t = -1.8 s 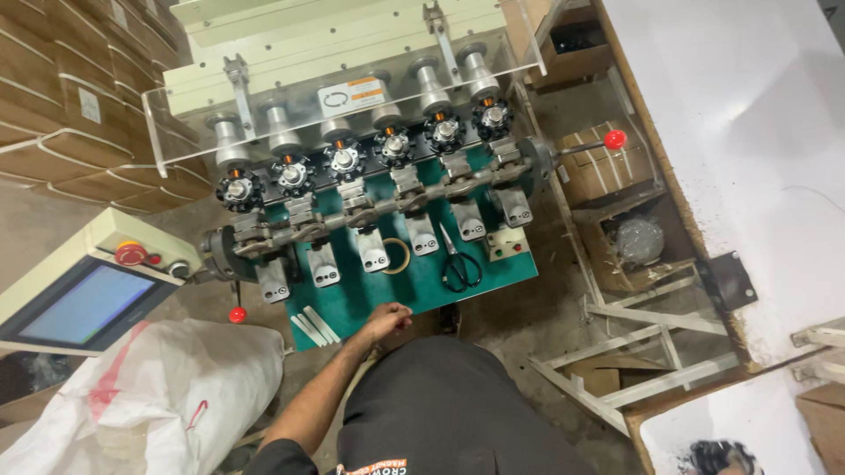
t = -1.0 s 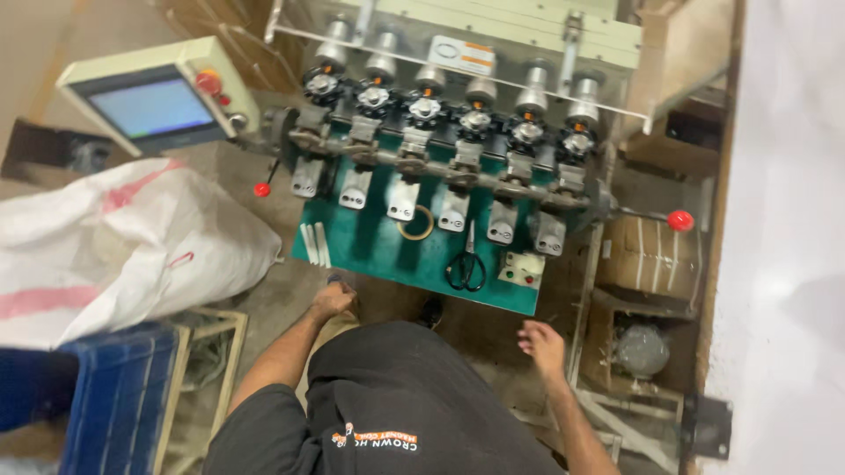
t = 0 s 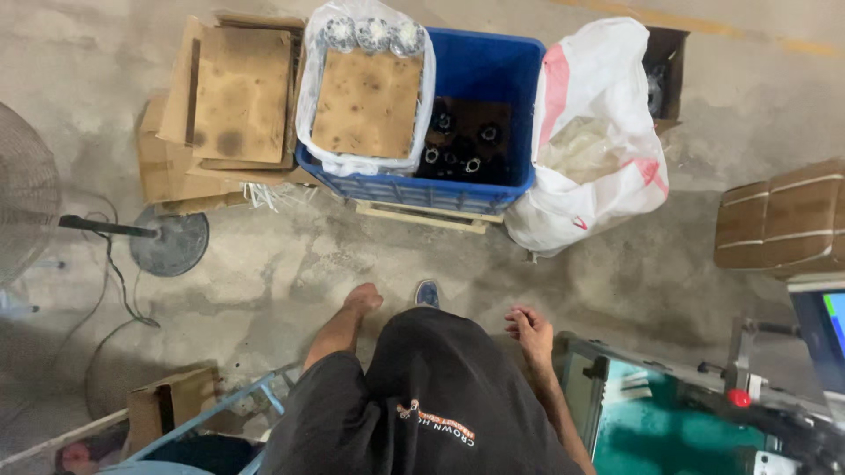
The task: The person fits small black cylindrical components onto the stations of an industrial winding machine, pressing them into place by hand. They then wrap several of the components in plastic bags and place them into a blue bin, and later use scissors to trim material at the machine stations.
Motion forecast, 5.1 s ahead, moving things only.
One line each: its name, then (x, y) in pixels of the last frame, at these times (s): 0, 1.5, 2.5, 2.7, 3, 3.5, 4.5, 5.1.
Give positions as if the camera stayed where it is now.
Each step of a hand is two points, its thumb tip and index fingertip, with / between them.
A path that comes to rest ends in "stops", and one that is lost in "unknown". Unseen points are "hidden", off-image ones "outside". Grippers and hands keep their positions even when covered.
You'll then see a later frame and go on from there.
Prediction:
black round component in clear wrap: (407, 38) (419, 76) hidden hidden hidden hidden hidden hidden
black round component in clear wrap: (374, 34) (374, 34) (374, 34) (374, 34) (374, 41) (445, 45) hidden hidden
black round component in clear wrap: (338, 33) (338, 33) (338, 33) (338, 33) (338, 33) (338, 33) (342, 41) (435, 66)
bunch of empty clear plastic bags: hidden hidden (467, 167) (479, 160) (490, 188) (471, 150) (499, 192) (450, 174)
left hand: (386, 291)/(381, 290) (418, 153)/(423, 153) (414, 115)/(411, 117) (380, 69)/(373, 77) (385, 61)/(378, 70) (422, 72)/(422, 79) (342, 56)/(334, 59) (398, 75)/(401, 82)
right hand: (516, 307)/(510, 304) (423, 57)/(425, 55) (465, 151)/(466, 152) (471, 145)/(472, 146) (475, 166)/(475, 167) (455, 95)/(443, 102) (485, 167)/(503, 168) (440, 134)/(429, 133)

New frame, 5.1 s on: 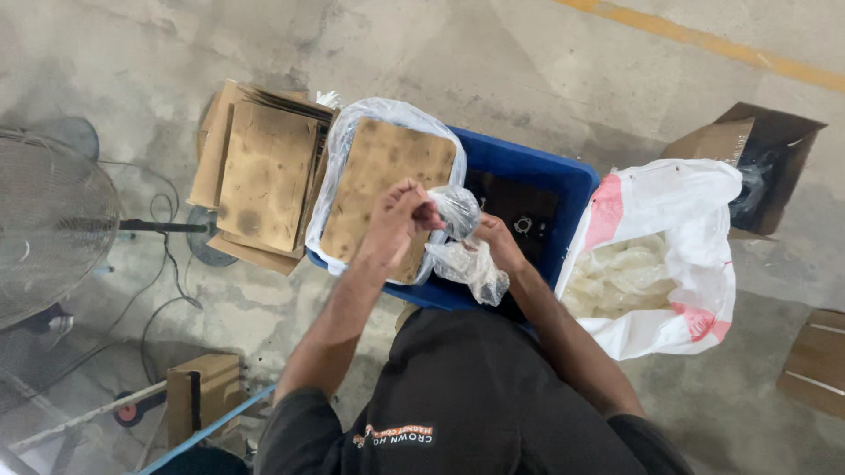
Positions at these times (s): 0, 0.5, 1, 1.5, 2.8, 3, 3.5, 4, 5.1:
black round component in clear wrap: (454, 210) (466, 254) (492, 268) hidden hidden hidden hidden hidden hidden
stained cardboard divider sheet: (384, 193) (384, 193) (384, 193) (391, 196) (383, 197) (380, 199) (381, 190) (253, 178) (266, 182)
bunch of empty clear plastic bags: (473, 269) (504, 305) (525, 294) (516, 280) (537, 258) (639, 272) hidden hidden hidden
left hand: (422, 190)/(423, 198) (457, 265)/(458, 273) (444, 296)/(440, 301) (359, 241)/(335, 229) (352, 244)/(329, 234) (339, 251)/(312, 249) (330, 242)/(329, 238) (192, 213)/(183, 207) (447, 155)/(437, 153)
right hand: (468, 230)/(458, 225) (496, 262)/(479, 263) (517, 256)/(511, 264) (518, 261)/(525, 262) (575, 244)/(577, 243) (698, 262)/(700, 260) (624, 253)/(628, 247) (632, 251)/(635, 246) (537, 244)/(531, 239)

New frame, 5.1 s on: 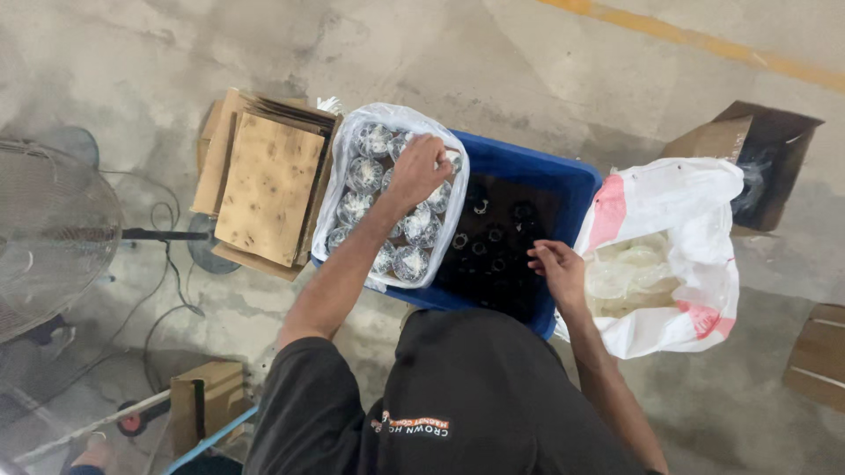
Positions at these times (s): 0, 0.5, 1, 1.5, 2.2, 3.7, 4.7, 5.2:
black round component in clear wrap: (446, 161) (473, 235) hidden hidden hidden hidden hidden hidden
black round component in clear wrap: (403, 145) (403, 145) (403, 145) (402, 145) (469, 267) hidden hidden hidden
black round component in clear wrap: (401, 184) (401, 184) (401, 184) (401, 184) (401, 184) (404, 188) (459, 242) (470, 272)
bunch of empty clear plastic bags: hidden hidden (503, 294) (521, 294) (493, 309) (514, 298) (482, 292) (495, 300)
left hand: (449, 158)/(439, 156) (460, 236)/(453, 239) (414, 169)/(412, 164) (416, 153)/(405, 146) (448, 266)/(449, 276) (410, 188)/(402, 192) (427, 231)/(428, 240) (461, 269)/(464, 277)
right hand: (539, 245)/(533, 240) (480, 243)/(472, 246) (505, 275)/(507, 283) (511, 261)/(513, 260) (487, 265)/(481, 274) (510, 279)/(514, 271) (489, 246)/(466, 240) (499, 274)/(494, 270)

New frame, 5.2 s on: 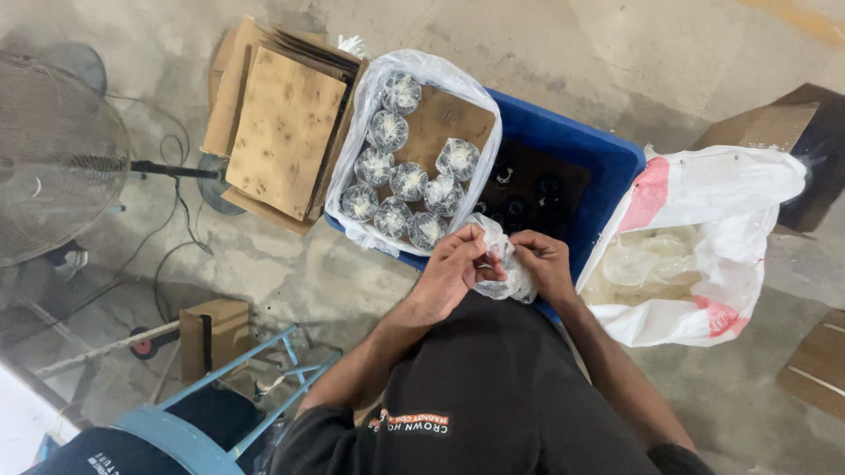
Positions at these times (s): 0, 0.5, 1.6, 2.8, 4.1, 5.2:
black round component in clear wrap: (387, 131) (390, 130) (468, 255) hidden hidden hidden
bunch of empty clear plastic bags: (508, 274) (525, 270) (479, 271) (492, 259) (544, 282) (509, 272)
left hand: (481, 243)/(483, 252) (397, 133)/(390, 138) (450, 243)/(448, 249) (442, 165)/(440, 174) (445, 196)/(440, 186) (426, 228)/(421, 229)
right hand: (517, 249)/(511, 244) (537, 255)/(537, 262) (477, 231)/(471, 238) (497, 224)/(491, 202) (547, 265)/(550, 266) (515, 254)/(514, 257)

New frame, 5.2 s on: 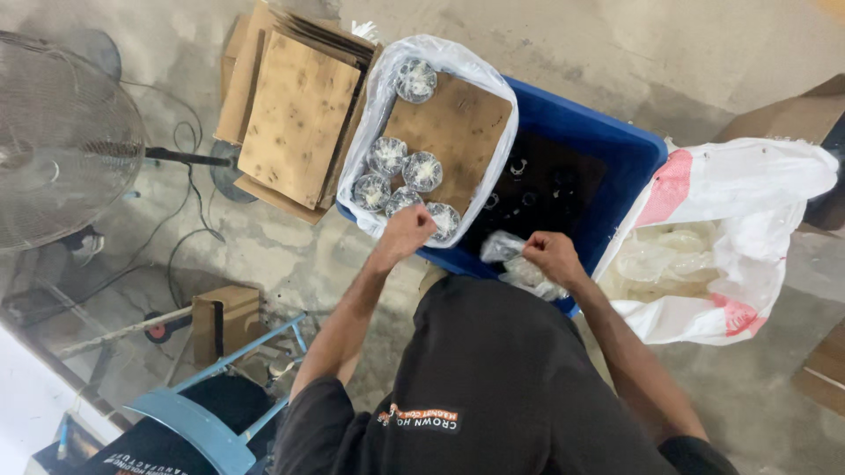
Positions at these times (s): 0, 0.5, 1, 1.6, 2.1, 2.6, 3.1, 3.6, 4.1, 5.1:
black round component in clear wrap: (422, 172) (419, 175) (412, 173) (499, 218) (510, 261) (506, 273) (516, 258) hidden hidden hidden
bunch of empty clear plastic bags: (520, 265) (680, 259) hidden hidden hidden hidden hidden hidden hidden hidden
empty clear plastic bag: hidden hidden hidden (495, 218) (510, 260) (505, 274) (513, 258) (562, 244) (678, 258) hidden
left hand: (437, 219)/(433, 220) (425, 173)/(411, 177) (401, 170)/(395, 172) (469, 204)/(467, 209) (489, 254)/(483, 258) (494, 268)/(489, 270) (478, 259)/(470, 259) (485, 252)/(482, 246) (494, 259)/(491, 250) (512, 232)/(519, 212)
right hand: (527, 247)/(526, 249) (753, 259)/(750, 258) (663, 252)/(660, 244) (502, 214)/(481, 214) (507, 246)/(505, 245) (489, 255)/(482, 264) (538, 244)/(535, 251) (573, 236)/(570, 242) (669, 260)/(677, 261) (535, 228)/(544, 218)

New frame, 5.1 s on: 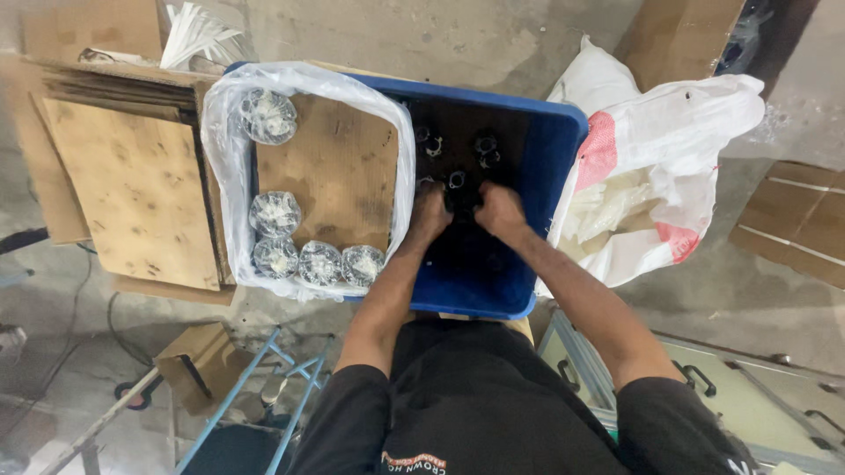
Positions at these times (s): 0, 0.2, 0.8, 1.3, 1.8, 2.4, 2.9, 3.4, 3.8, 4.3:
stack of black stator components: hidden hidden (436, 201) (431, 213) (434, 200) (456, 136) (529, 364) (553, 462) (569, 472) (573, 457)
stack of black stator components: (463, 201) (483, 146) (440, 138) (430, 141) (490, 186) (465, 391) (500, 461) outside outside outside
left hand: (448, 204)/(450, 181) (448, 202)/(454, 168) (440, 191)/(435, 163) (433, 201)/(436, 176) (442, 190)/(445, 165) (459, 141)/(456, 117) (532, 358)/(538, 352) (552, 474)/(552, 444) outside/(587, 453) outside
right hand: (471, 200)/(476, 185) (470, 132)/(490, 135) (428, 126)/(444, 112) (413, 116)/(455, 110) (497, 184)/(496, 176) (475, 394)/(469, 386) (510, 469)/(507, 463) outside outside outside

